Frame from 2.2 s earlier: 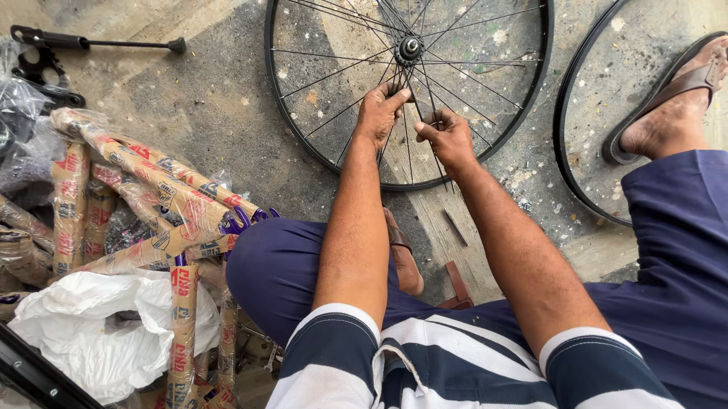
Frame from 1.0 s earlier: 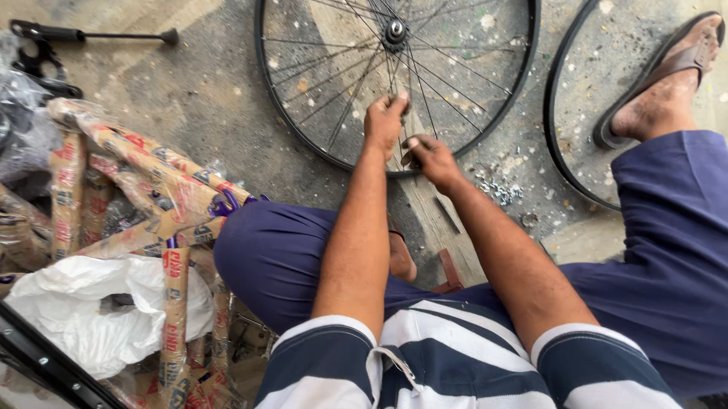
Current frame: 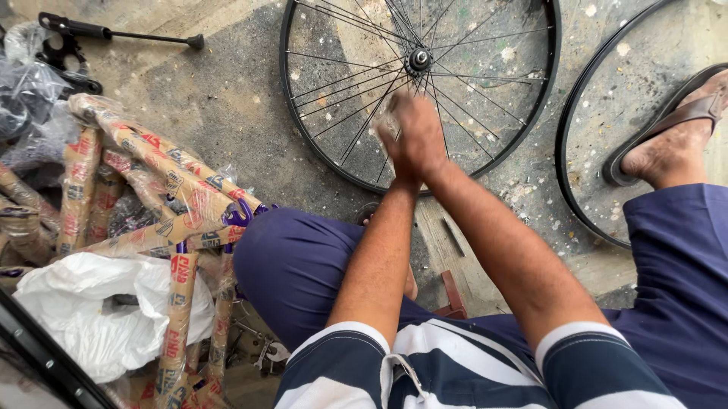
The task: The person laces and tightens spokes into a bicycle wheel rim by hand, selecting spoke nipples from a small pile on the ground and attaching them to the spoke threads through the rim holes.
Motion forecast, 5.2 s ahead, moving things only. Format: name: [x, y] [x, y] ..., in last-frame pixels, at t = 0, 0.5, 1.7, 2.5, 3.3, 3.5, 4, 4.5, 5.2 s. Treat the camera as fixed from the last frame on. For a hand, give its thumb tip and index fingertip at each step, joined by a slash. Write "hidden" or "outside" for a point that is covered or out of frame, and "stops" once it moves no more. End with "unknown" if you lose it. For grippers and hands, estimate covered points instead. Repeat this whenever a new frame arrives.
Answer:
black spoked bicycle wheel: [420, 60] [408, 85] [433, 113] [429, 110] [423, 127] [421, 130] [395, 118] [392, 130] [397, 136]
left hand: [385, 124]/[413, 97] [412, 157]/[411, 136] [464, 175]/[450, 177] [463, 182]/[445, 178] [450, 189]/[440, 184] [464, 188]/[454, 186] [499, 174]/[489, 169] [498, 179]/[489, 174] [502, 178]/[494, 175]
right hand: [376, 128]/[386, 107] [393, 181]/[391, 164] [497, 245]/[481, 221] [522, 228]/[513, 225] [530, 187]/[505, 204] [539, 161]/[520, 171] [548, 186]/[545, 177] [528, 194]/[524, 196] [523, 198]/[530, 197]

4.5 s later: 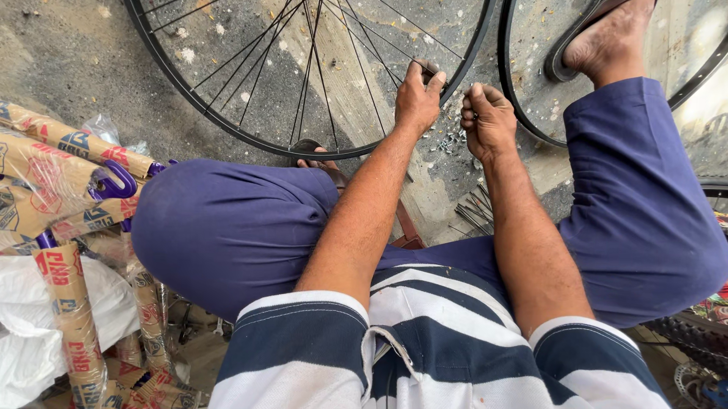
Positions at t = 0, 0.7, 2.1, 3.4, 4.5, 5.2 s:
black spoked bicycle wheel: [312, 25] [319, 34] [324, 34] outside outside outside
right hand: [476, 87]/[472, 90] [471, 92]/[478, 90] [453, 93]/[459, 85] [449, 94]/[449, 79] [451, 105]/[448, 89] [455, 97]/[454, 87]

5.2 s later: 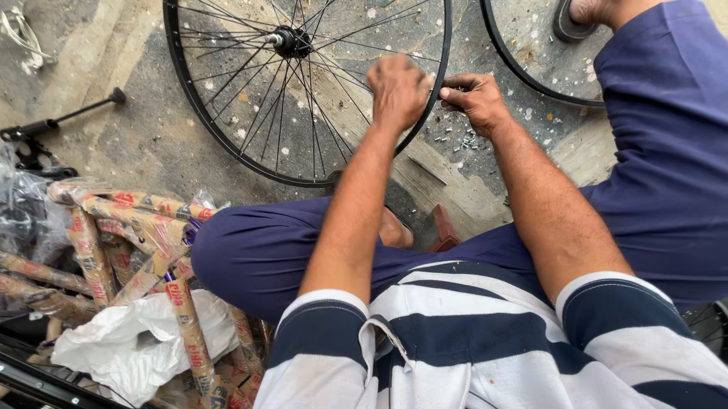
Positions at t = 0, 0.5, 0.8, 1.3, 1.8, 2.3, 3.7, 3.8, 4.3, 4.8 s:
black spoked bicycle wheel: [297, 45] [311, 65] [319, 76] [332, 76] [338, 82] [335, 78] [336, 71] [333, 66] [333, 64] [330, 56]
left hand: [424, 79]/[414, 73] [395, 114]/[385, 113] [423, 113]/[417, 110] [449, 74]/[441, 74] [450, 76]/[441, 75] [453, 79]/[442, 72] [438, 83]/[447, 75] [440, 83]/[453, 76] [441, 84]/[446, 84] [442, 89]/[443, 88]
right hand: [441, 92]/[439, 83] [445, 80]/[443, 72] [455, 77]/[453, 67] [473, 93]/[474, 86] [458, 92]/[462, 82] [460, 89]/[467, 79] [461, 84]/[462, 77] [461, 86]/[462, 77] [458, 91]/[461, 81] [458, 97]/[458, 87]

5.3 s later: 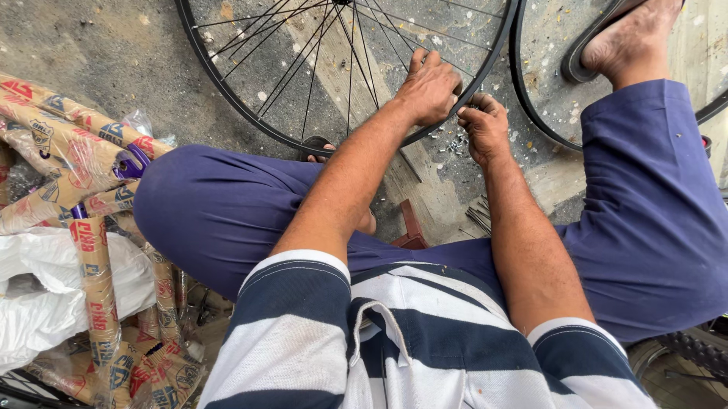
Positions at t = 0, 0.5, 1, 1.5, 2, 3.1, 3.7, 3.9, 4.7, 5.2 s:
black spoked bicycle wheel: [345, 20] outside outside outside outside [348, 8] [307, 18] [308, 20] [317, 38] [316, 42]
left hand: [453, 95]/[447, 94] [460, 92]/[454, 87] [460, 86]/[456, 86] [462, 87]/[457, 84] [379, 26]/[355, 20] [421, 118]/[409, 112] [438, 82]/[428, 81] stops
right hand: [460, 107]/[464, 97] [462, 104]/[464, 89] [464, 100]/[467, 86] [466, 99]/[469, 84] [470, 97]/[472, 83] [469, 77]/[474, 75] [479, 86]/[480, 76] [470, 87]/[471, 83] [464, 84]/[467, 89] [463, 93]/[464, 86]

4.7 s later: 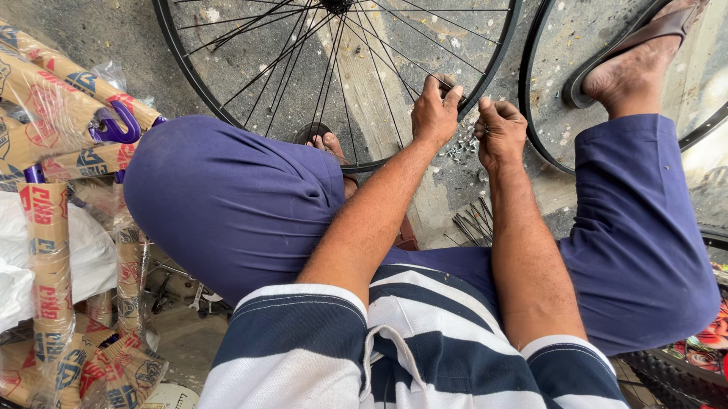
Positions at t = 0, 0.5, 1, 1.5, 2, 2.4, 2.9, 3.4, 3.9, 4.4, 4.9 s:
black spoked bicycle wheel: [338, 20] [337, 25] [336, 31] [335, 34] [338, 35] [337, 34] [338, 31] [337, 32] outside outside outside
left hand: [459, 89]/[448, 85] [460, 88]/[450, 86] [456, 89]/[448, 89] [457, 89]/[448, 89] [457, 91]/[448, 90] [457, 91]/[447, 90] [458, 89]/[448, 90] [456, 88]/[448, 89] [489, 111]/[478, 90] [465, 100]/[462, 95] [462, 99]/[458, 96]
right hand: [483, 97]/[485, 102] [481, 105]/[482, 98] [472, 108]/[475, 101] [468, 111]/[475, 110] [471, 108]/[475, 108] [467, 109]/[471, 104] [465, 108]/[473, 104] [466, 106]/[473, 102] [479, 95]/[476, 96] [464, 90]/[466, 92] [461, 97]/[467, 88]

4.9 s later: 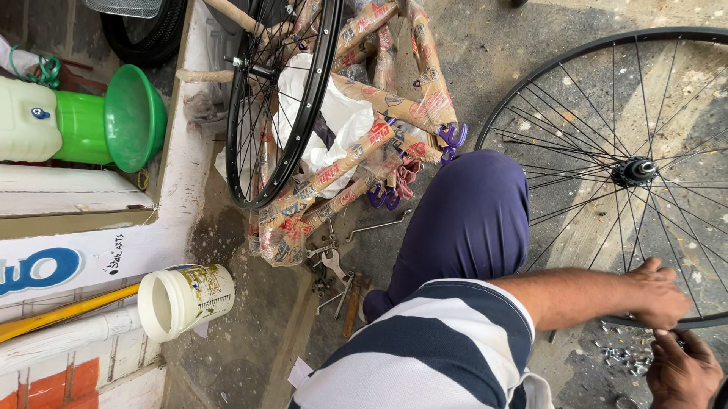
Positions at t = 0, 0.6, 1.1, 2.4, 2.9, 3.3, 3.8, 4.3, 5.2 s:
black spoked bicycle wheel: [634, 173] [633, 173] [618, 184] [598, 198] [582, 202] [580, 207] [580, 208] [615, 196] [635, 179]
small silver spoke nipples: hidden hidden hidden [666, 365] [646, 343] hidden hidden hidden hidden
left hand: [661, 326]/[658, 321] [661, 329]/[660, 324] [654, 339]/[650, 327] [638, 323]/[634, 307] [654, 316]/[646, 298] [653, 318]/[647, 302] [651, 318]/[647, 304] [667, 328]/[658, 302] [663, 330]/[687, 330]
right hand: [658, 326]/[670, 325] [657, 326]/[671, 322] [662, 347]/[676, 338] [669, 363]/[674, 362] [655, 343]/[661, 341] [661, 332]/[672, 331] [652, 331]/[664, 331] [661, 339]/[670, 334] [672, 338]/[684, 336]

